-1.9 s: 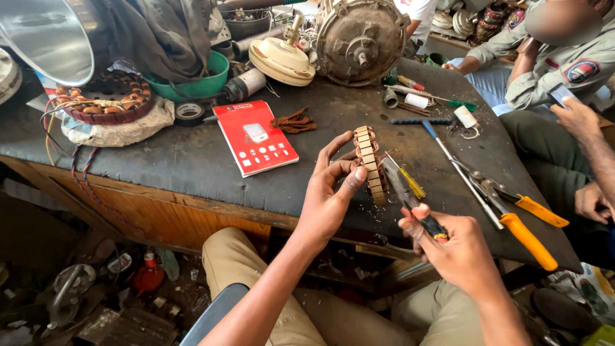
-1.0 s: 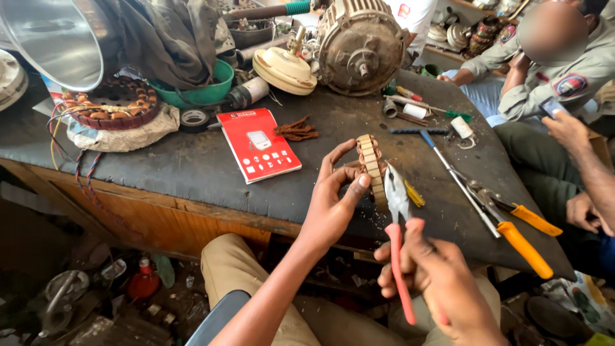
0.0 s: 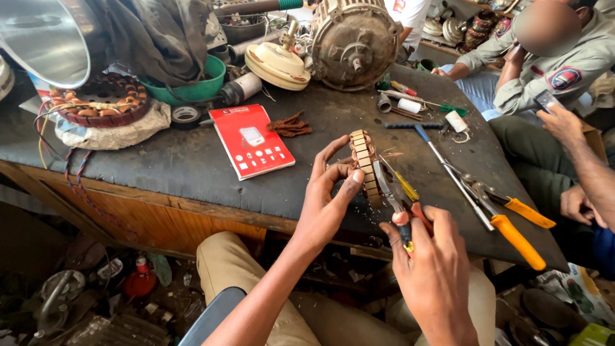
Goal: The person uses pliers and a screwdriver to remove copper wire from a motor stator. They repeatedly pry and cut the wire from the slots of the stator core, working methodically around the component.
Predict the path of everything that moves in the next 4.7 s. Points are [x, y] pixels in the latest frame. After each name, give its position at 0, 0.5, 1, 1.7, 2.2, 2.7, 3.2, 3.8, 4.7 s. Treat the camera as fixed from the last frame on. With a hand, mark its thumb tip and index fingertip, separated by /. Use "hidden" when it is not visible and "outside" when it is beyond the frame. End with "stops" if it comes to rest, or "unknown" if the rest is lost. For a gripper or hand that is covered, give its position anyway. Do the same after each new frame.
red-handled pliers: [396, 207] [418, 205] [437, 181] hidden hidden [483, 200] stops
right hand: [386, 229]/[405, 220] [410, 229]/[415, 216] [451, 207]/[442, 202] [377, 190]/[374, 149] [396, 180]/[377, 152] [376, 165]/[377, 183] [390, 182]/[378, 153] [399, 195]/[379, 172] [404, 163]/[385, 163]

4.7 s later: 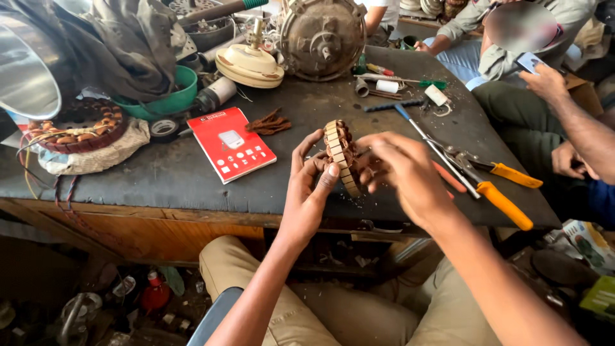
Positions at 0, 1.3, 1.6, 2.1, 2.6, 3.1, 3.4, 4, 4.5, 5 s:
yellow-handled screwdriver: [365, 150] [365, 150] [365, 150] [365, 150] [384, 160] [390, 156] [423, 170] [355, 200] [368, 214] [393, 205]
left hand: [334, 166]/[341, 168] [335, 166]/[340, 168] [337, 167]/[336, 174] [335, 167]/[334, 178] [333, 165]/[333, 174] [333, 161]/[307, 128] [336, 171]/[337, 121] [348, 191]/[340, 127] [349, 198]/[337, 126] [345, 188]/[340, 128]
right hand: [378, 146]/[361, 148] [361, 165]/[360, 158] [368, 155]/[369, 173] [365, 166]/[362, 148] [381, 173]/[386, 152] [400, 154]/[399, 149] [418, 155]/[411, 164] [352, 187]/[359, 160] [374, 190]/[377, 168] [395, 212]/[410, 195]

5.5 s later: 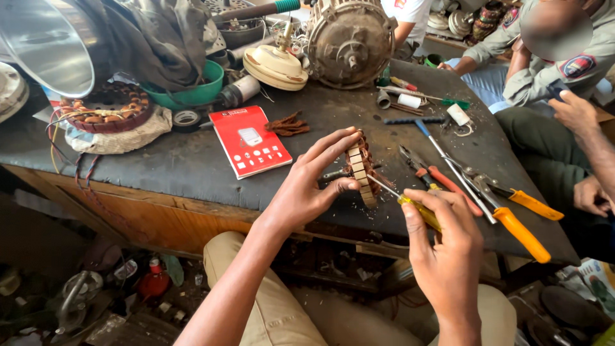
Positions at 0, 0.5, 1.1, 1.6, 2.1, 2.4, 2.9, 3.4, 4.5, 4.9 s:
small motor stator with copper windings: [361, 169] [364, 169] [364, 169] [364, 169] [363, 168] [364, 170] [369, 168] [370, 166] stops
yellow-handled screwdriver: [409, 203] [406, 205] [407, 208] [405, 207] [402, 207] [406, 204] [392, 195] [397, 189] [403, 175] [411, 190]
left hand: [361, 188]/[358, 132] [352, 171]/[360, 138] [356, 175]/[361, 137] [354, 174]/[359, 133] [356, 177]/[360, 135] [354, 176]/[359, 135] [360, 177]/[363, 135] [364, 181]/[360, 132] [388, 207]/[345, 127] [391, 197]/[364, 129]
right hand: [408, 204]/[412, 191] [404, 210]/[410, 194] [402, 211]/[412, 197] [397, 209]/[407, 197] [394, 211]/[403, 197] [396, 203]/[403, 192] [394, 206]/[395, 190] [389, 183]/[389, 174] [407, 172]/[406, 166] [406, 188]/[407, 181]

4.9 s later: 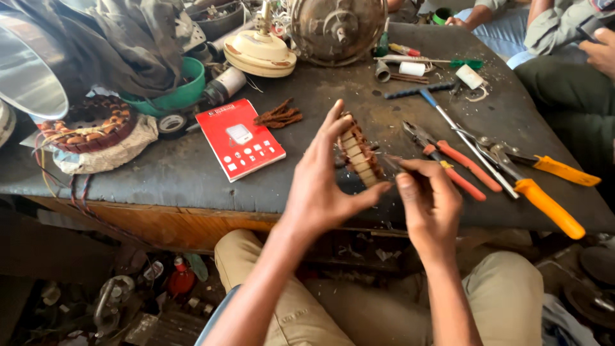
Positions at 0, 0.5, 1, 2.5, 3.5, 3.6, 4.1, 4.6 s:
small motor stator with copper windings: [360, 152] [357, 150] [355, 152] [357, 161] [349, 166] stops
yellow-handled screwdriver: [408, 176] [410, 182] [394, 180] [386, 208] [393, 202] [393, 199] [413, 164] [406, 225]
left hand: [385, 187]/[346, 115] [380, 191]/[342, 109] [380, 195]/[342, 112] [378, 198]/[348, 124] [371, 204]/[345, 131] [372, 204]/[346, 130] [376, 202]/[343, 126] [371, 201]/[342, 126]
right hand: [402, 175]/[403, 166] [393, 180]/[406, 169] [387, 183]/[397, 170] [383, 160]/[386, 195] [373, 182]/[361, 170] [365, 176]/[365, 167] [379, 154]/[377, 152] [377, 185]/[377, 170]

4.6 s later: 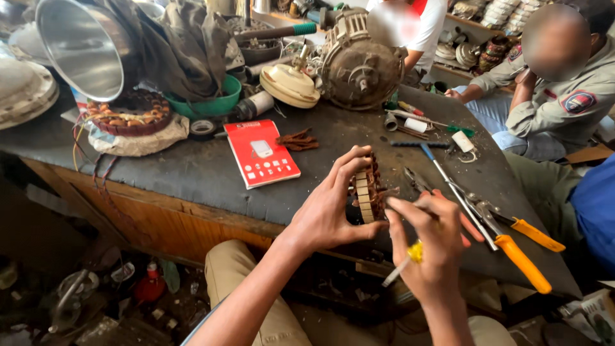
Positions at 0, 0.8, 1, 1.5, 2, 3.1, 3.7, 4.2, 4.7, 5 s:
yellow-handled screwdriver: [413, 254] [419, 231] [413, 232] [427, 247] [412, 231] [410, 229] [397, 219] [394, 219] [400, 223] [402, 232]
left hand: [382, 229]/[367, 158] [382, 230]/[368, 159] [379, 228]/[368, 159] [384, 228]/[368, 155] [384, 221]/[378, 164] stops
right hand: [391, 215]/[395, 201] [389, 203]/[398, 196] [384, 203]/[389, 194] [396, 223]/[419, 216] [403, 229]/[417, 223] [403, 229]/[413, 221] [396, 226]/[404, 220] [393, 230]/[404, 223] [401, 233]/[405, 222] [396, 230]/[402, 224]

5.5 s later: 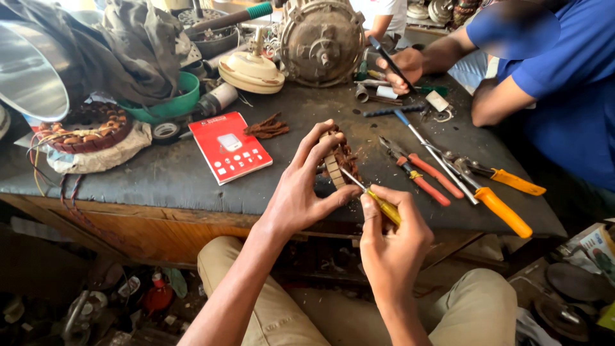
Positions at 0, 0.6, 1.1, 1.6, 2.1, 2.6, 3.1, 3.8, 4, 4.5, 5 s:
small motor stator with copper windings: [338, 161] [337, 163] [342, 164] [340, 167] [341, 165] [341, 167] [335, 169] [331, 176] [340, 170] stops
yellow-handled screwdriver: [377, 200] [373, 206] [365, 205] [369, 203] [378, 171] [359, 163] [377, 171] [366, 203] [387, 196] hidden hidden
left hand: [355, 193]/[339, 134] [355, 197]/[339, 138] [352, 192]/[340, 135] [355, 196]/[342, 138] [359, 200]/[342, 139] [357, 204]/[341, 141] [354, 205]/[340, 141] [348, 208]/[334, 148] [353, 210]/[338, 155] [351, 199]/[339, 151] [348, 199]/[338, 151]
right hand: [367, 196]/[374, 187] [365, 207]/[373, 197] [355, 206]/[364, 194] [361, 204]/[368, 192] [375, 174]/[374, 166] [365, 154]/[368, 155] [351, 155]/[358, 147] [344, 187]/[350, 176] [367, 181]/[368, 169] [377, 183]/[362, 160] [365, 167]/[367, 158]

